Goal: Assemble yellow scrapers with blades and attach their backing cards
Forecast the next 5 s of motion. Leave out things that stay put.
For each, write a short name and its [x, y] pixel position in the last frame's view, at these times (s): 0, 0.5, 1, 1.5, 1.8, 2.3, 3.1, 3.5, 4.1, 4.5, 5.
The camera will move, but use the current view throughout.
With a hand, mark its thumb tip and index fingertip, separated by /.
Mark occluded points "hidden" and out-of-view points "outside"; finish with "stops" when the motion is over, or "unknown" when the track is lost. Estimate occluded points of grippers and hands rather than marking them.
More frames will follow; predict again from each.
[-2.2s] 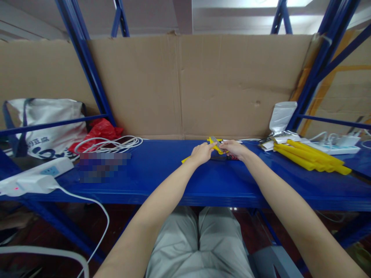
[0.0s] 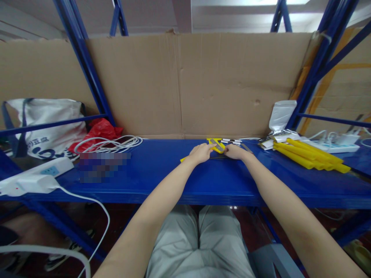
yellow scraper clamp plate: hidden hidden hidden [230, 143] [236, 140] [227, 140] [220, 147] [219, 147] [219, 145] [220, 147] [220, 149]
red and black screwdriver: [234, 155] [254, 157] stops
right hand: [226, 153]/[225, 156] [230, 148]/[231, 150] [230, 149]/[230, 148] [236, 142]/[234, 143] [239, 133]/[236, 134] [226, 139]/[227, 138] [215, 144]/[221, 147] [217, 144]/[222, 144] [218, 144]/[222, 146] [232, 141]/[230, 141] [244, 145]/[244, 144]

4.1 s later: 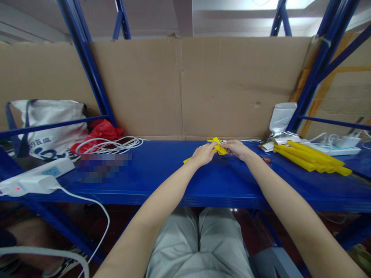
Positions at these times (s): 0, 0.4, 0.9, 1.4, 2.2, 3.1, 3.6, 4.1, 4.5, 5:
yellow scraper with handle: [205, 154] [205, 155] [205, 155] [206, 157] [206, 157] [207, 157] [207, 157] [205, 154] [204, 155] [207, 144]
yellow scraper clamp plate: [220, 147] [220, 148] [221, 150] [221, 153] [221, 154] [222, 154] [222, 154] [219, 148] [218, 149] [215, 138]
left hand: [215, 152]/[218, 145] [215, 153]/[218, 147] [215, 154]/[218, 149] [216, 156]/[217, 153] [217, 157]/[218, 154] [218, 156]/[220, 152] [218, 157]/[220, 153] [215, 152]/[216, 147] [214, 155]/[214, 144] [209, 147]/[211, 135]
right hand: [219, 145]/[222, 148] [233, 142]/[231, 143] [244, 147]/[244, 146] [240, 149]/[238, 146] [235, 148]/[234, 149] [219, 146]/[221, 147] [219, 147]/[219, 148] [217, 146]/[215, 147] [216, 147]/[217, 149] [240, 145]/[236, 140]

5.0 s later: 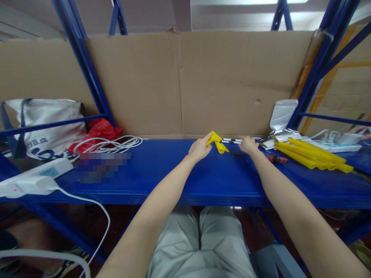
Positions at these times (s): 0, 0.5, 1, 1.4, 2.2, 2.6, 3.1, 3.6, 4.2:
yellow scraper with handle: [207, 143] [200, 147] [203, 150] stops
metal scraper blade: hidden [200, 125] [207, 128] [211, 132] [212, 135] [212, 136] [211, 136] [209, 132] [209, 132]
yellow scraper clamp plate: [215, 137] [200, 129] [207, 133] [210, 136] [211, 139] [211, 140] [211, 139] [209, 137] [209, 137]
small screw: hidden hidden hidden hidden [224, 139] [218, 140] stops
left hand: [208, 145]/[211, 133] [205, 139]/[203, 137] [211, 142]/[209, 141] [212, 145]/[211, 143] [212, 148]/[211, 146] [214, 148]/[212, 147] [213, 148]/[212, 147] [212, 145]/[210, 144] [212, 146]/[210, 144]

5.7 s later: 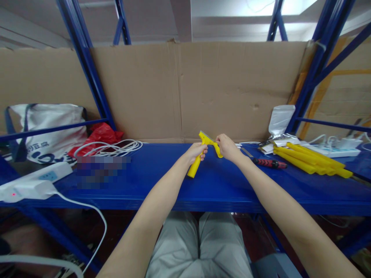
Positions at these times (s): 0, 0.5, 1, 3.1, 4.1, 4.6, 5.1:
metal scraper blade: [208, 136] [204, 132] [204, 131] [200, 135] hidden hidden hidden
yellow scraper clamp plate: [206, 140] [203, 136] [203, 136] [199, 139] stops
red and black screwdriver: [265, 163] [265, 163] [265, 163] hidden [234, 137] stops
left hand: [207, 148]/[206, 147] [204, 145]/[199, 145] stops

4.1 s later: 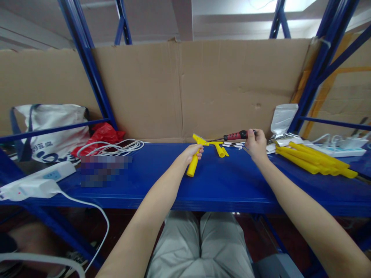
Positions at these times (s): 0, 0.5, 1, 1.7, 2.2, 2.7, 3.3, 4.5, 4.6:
right hand: [249, 129]/[247, 131] [251, 128]/[248, 129] [251, 127]/[249, 130] [247, 130]/[245, 130] stops

